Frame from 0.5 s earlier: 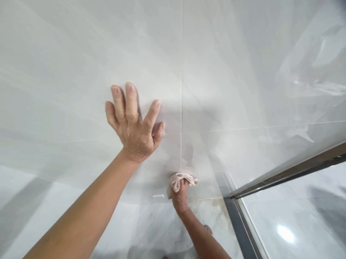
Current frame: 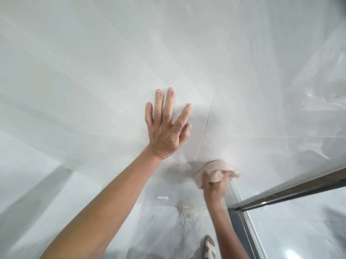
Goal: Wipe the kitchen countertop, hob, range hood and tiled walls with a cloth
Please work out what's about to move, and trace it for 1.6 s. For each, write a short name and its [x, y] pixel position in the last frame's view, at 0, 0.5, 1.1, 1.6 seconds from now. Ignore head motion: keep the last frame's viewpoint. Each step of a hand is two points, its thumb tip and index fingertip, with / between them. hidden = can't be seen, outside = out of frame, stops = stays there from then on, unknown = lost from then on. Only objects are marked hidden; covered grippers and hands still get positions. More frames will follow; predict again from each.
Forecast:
pale pink cloth with purple print: [215, 173] [198, 192] [181, 179] [173, 217]
left hand: [194, 128]/[188, 102] [196, 130]/[193, 104] [195, 128]/[196, 105] [178, 152]/[178, 132]
right hand: [205, 173]/[214, 168] [197, 190]/[199, 187] [174, 187]/[170, 182] [186, 206]/[181, 206]

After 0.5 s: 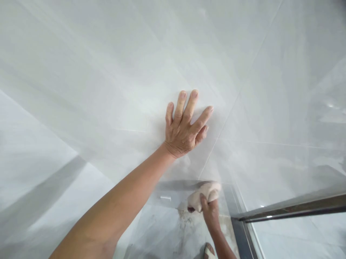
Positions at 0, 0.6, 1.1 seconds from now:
pale pink cloth with purple print: [204, 196] [188, 181] [178, 218]
left hand: [212, 132]/[211, 107] [210, 130]/[214, 108] [193, 152]/[194, 133]
right hand: [204, 194]/[205, 190] [180, 188]/[176, 183] [191, 208]/[186, 208]

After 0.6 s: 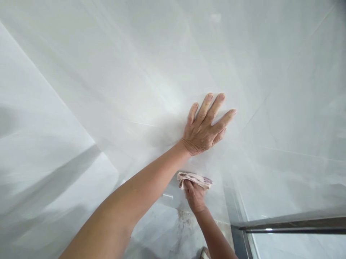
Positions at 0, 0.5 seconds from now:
pale pink cloth with purple print: [194, 180] [183, 214]
left hand: [229, 132]/[235, 110] [211, 150]/[212, 133]
right hand: [187, 186]/[183, 181] [197, 206]/[192, 205]

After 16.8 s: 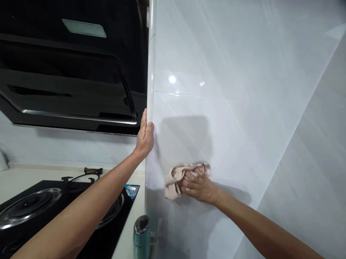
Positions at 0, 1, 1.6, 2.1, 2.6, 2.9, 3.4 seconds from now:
pale pink cloth with purple print: [185, 178] [220, 204] [256, 191] [246, 206] [199, 220] [239, 214] [186, 149]
right hand: [187, 149]/[190, 141] [219, 212]/[213, 209] [237, 191]/[245, 187] [241, 201]/[250, 200] [199, 221]/[195, 215] [228, 213]/[234, 208] [171, 162]/[170, 153]

